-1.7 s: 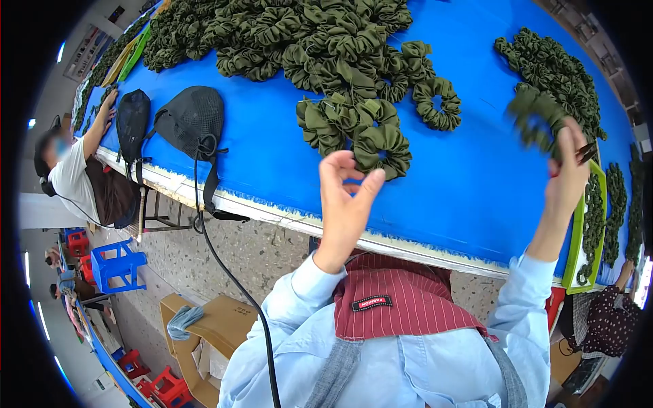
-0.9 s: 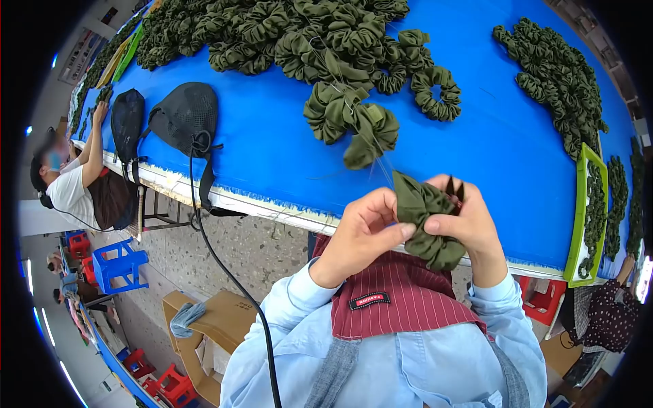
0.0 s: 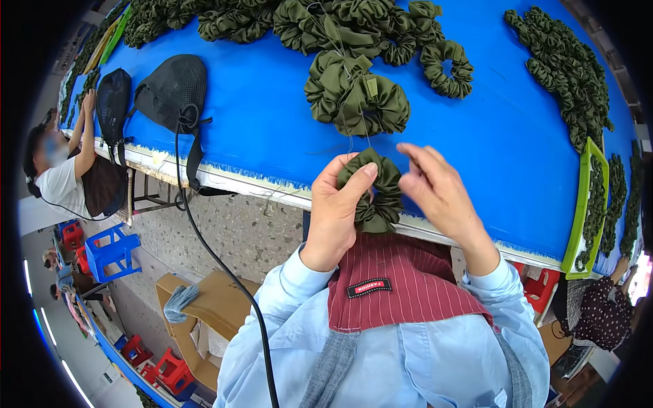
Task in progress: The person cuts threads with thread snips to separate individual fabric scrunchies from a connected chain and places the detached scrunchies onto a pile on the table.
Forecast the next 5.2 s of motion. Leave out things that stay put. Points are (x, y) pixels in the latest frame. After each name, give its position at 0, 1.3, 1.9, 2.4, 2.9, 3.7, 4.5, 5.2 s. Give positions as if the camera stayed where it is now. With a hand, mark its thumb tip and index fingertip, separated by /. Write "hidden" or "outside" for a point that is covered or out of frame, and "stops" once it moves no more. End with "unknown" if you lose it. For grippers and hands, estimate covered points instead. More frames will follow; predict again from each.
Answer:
black thread snips: hidden (404, 174) (411, 216) (390, 199) (366, 192) (366, 190) (371, 180) (425, 187)
olive green scrunchie: (371, 192) (366, 197) (364, 210) (359, 223) (358, 223) (357, 224) (358, 223) (381, 195)
left hand: (370, 169)/(368, 160) (379, 186)/(375, 170) (362, 209)/(347, 193) (348, 211)/(345, 200) (346, 211)/(346, 196) (346, 210)/(348, 195) (349, 209)/(351, 197) (345, 187)/(339, 163)
right hand: (399, 180)/(400, 162) (395, 187)/(389, 176) (386, 225)/(385, 226) (385, 213)/(374, 202) (377, 201)/(371, 190) (375, 198)/(369, 190) (389, 189)/(386, 175) (398, 224)/(405, 187)

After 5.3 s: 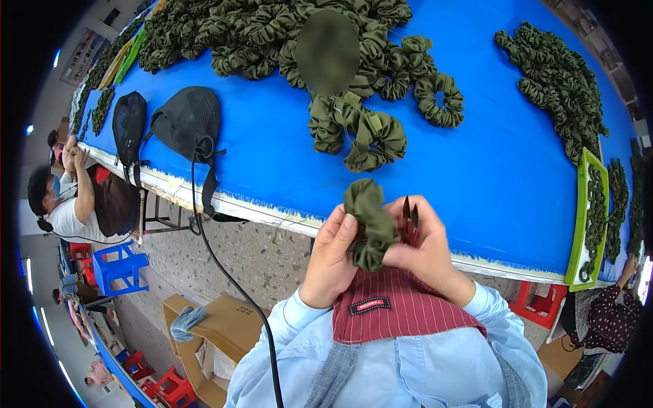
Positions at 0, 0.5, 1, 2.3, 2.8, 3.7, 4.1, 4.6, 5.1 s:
black thread snips: (410, 221) (477, 214) (459, 228) (510, 152) (512, 189) (521, 194) (559, 254) (539, 232) (514, 232)
olive green scrunchie: (368, 224) (368, 226) (371, 243) hidden hidden hidden hidden hidden hidden
olive green scrunchie: (375, 142) (375, 142) (375, 142) (469, 177) (478, 201) (484, 213) (536, 257) (518, 225) (482, 222)
olive green scrunchie: hidden hidden hidden (440, 122) (453, 150) (456, 162) (457, 178) stops
bunch of thread-linked green scrunchies: hidden hidden hidden hidden outside outside outside (358, 49) (372, 76)
left hand: (354, 218)/(363, 200) (264, 196)/(286, 188) (316, 221)/(321, 200) (382, 184)/(393, 170) (347, 57)/(355, 50) outside outside (420, 94)/(426, 79) (427, 219)/(429, 199)
right hand: (378, 251)/(384, 214) (439, 238)/(440, 208) (423, 249)/(422, 232) (477, 173)/(461, 141) (490, 205)/(484, 171) (494, 216)/(489, 194) (537, 260)/(537, 238) (524, 233)/(523, 207) (494, 234)/(489, 212)

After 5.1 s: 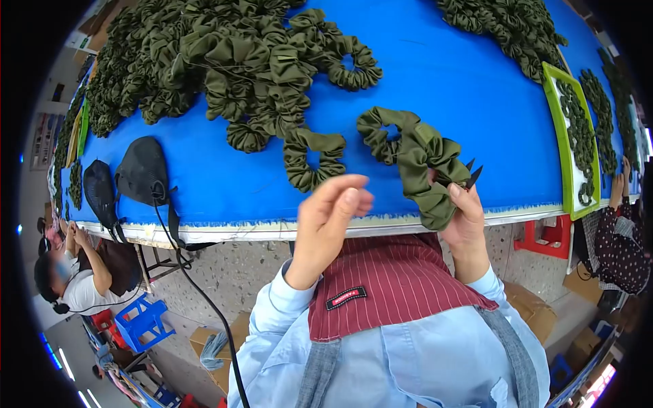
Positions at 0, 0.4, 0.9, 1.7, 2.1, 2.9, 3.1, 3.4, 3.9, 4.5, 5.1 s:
black thread snips: (468, 177) (426, 193) (419, 183) (363, 187) (356, 184) (359, 184) (366, 181) (362, 185) (387, 172) (384, 188) (356, 214)
olive green scrunchie: (431, 175) (384, 189) (352, 178) (354, 189) (356, 189) (361, 188) (359, 189) (363, 190) (363, 187) (344, 189) (328, 235)
left hand: (352, 194)/(351, 172) (363, 189)/(356, 164) (342, 178)/(339, 163) (333, 180)/(329, 177) (335, 180)/(332, 178) (338, 180)/(334, 180) (335, 179)/(331, 178) (342, 179)/(338, 179) (304, 210)/(299, 203) (328, 188)/(319, 170) (327, 229)/(324, 223)
right hand: (442, 186)/(431, 163) (395, 204)/(393, 183) (392, 193)/(392, 174) (367, 199)/(368, 175) (369, 197)/(365, 174) (377, 197)/(371, 176) (376, 192)/(376, 173) (382, 196)/(377, 175) (381, 186)/(380, 166) (378, 203)/(370, 191) (363, 223)/(352, 211)

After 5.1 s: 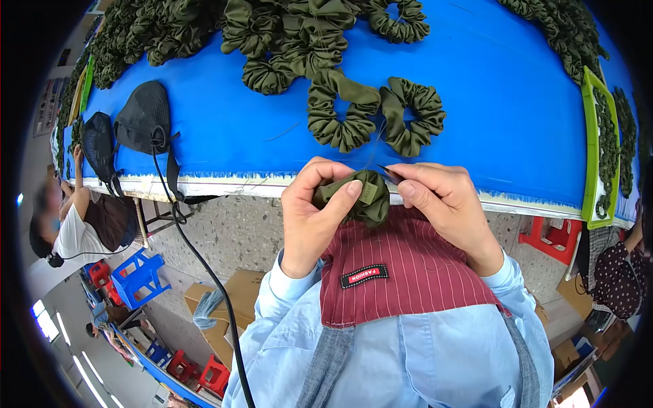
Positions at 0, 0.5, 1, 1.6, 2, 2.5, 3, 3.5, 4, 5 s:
black thread snips: (393, 175) (380, 189) (378, 188) (416, 197) (419, 169) hidden hidden hidden (443, 143) (427, 177)
olive green scrunchie: (357, 197) (357, 205) (356, 206) (359, 198) (359, 179) (375, 195) (571, 16) (525, 45) stops
olive green scrunchie: (411, 115) (411, 115) (411, 115) (411, 115) (411, 115) (411, 115) (411, 115) (411, 115) (416, 113) (357, 206)
left hand: (355, 190)/(352, 181) (357, 198)/(353, 192) (358, 198)/(352, 192) (342, 187)/(330, 158) (304, 175)/(331, 146) (350, 186)/(351, 146) (314, 167)/(318, 122) (361, 173)/(369, 146) (412, 143)/(400, 125) (342, 195)/(348, 198)
right hand: (401, 187)/(388, 172) (389, 198)/(382, 185) (389, 197)/(385, 188) (374, 217)/(373, 195) (383, 193)/(371, 180) (380, 196)/(376, 182) unknown

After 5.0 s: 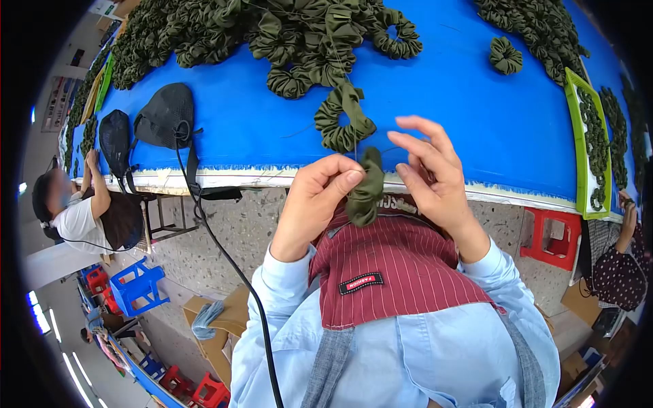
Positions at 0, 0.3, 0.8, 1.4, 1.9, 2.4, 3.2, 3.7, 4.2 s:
black thread snips: (424, 160) (419, 168) (414, 179) (409, 191) (404, 190) (422, 190) (374, 199) (366, 201) (367, 201)
olive green scrunchie: (365, 187) (380, 177) (403, 180) (397, 178) (396, 176) (398, 177) (352, 209) stops
left hand: (353, 171)/(358, 175) (370, 147)/(372, 148) (377, 202)/(385, 207) (384, 203)/(390, 206) (391, 203)/(395, 204) (321, 202)/(329, 198) (350, 215)/(346, 203) stops
right hand: (402, 164)/(399, 150) (408, 174)/(409, 165) (400, 207)/(401, 201) (416, 202)/(416, 176) (422, 195)/(416, 178) (402, 199)/(409, 185) (379, 210)/(373, 196) (375, 208)/(372, 199) (376, 210)/(374, 204)

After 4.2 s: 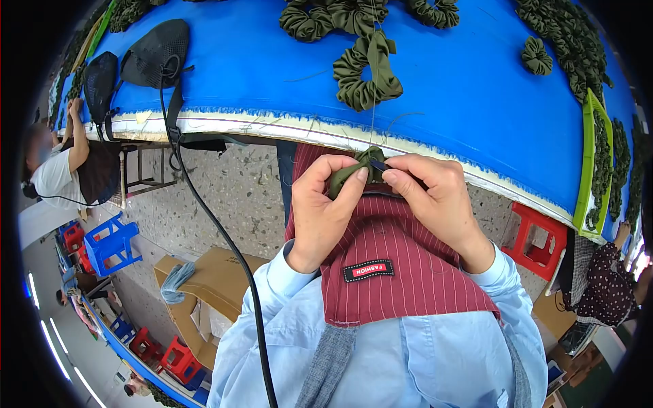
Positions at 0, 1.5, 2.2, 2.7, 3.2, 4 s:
black thread snips: (382, 166) (424, 153) (439, 143) (414, 177) (482, 134) (523, 150)
olive green scrunchie: (358, 172) (362, 176) (389, 185) (386, 184) (406, 161) (422, 135)
left hand: (359, 177)/(359, 170) (365, 189)/(363, 168) (365, 179)/(374, 158) (375, 172)/(385, 153) (378, 145)/(388, 118) (339, 77)/(363, 44)
right hand: (391, 179)/(390, 171) (397, 167)/(397, 147) (424, 155)/(425, 135) (410, 192)/(429, 164) (460, 146)/(480, 122) (490, 152)/(484, 128)

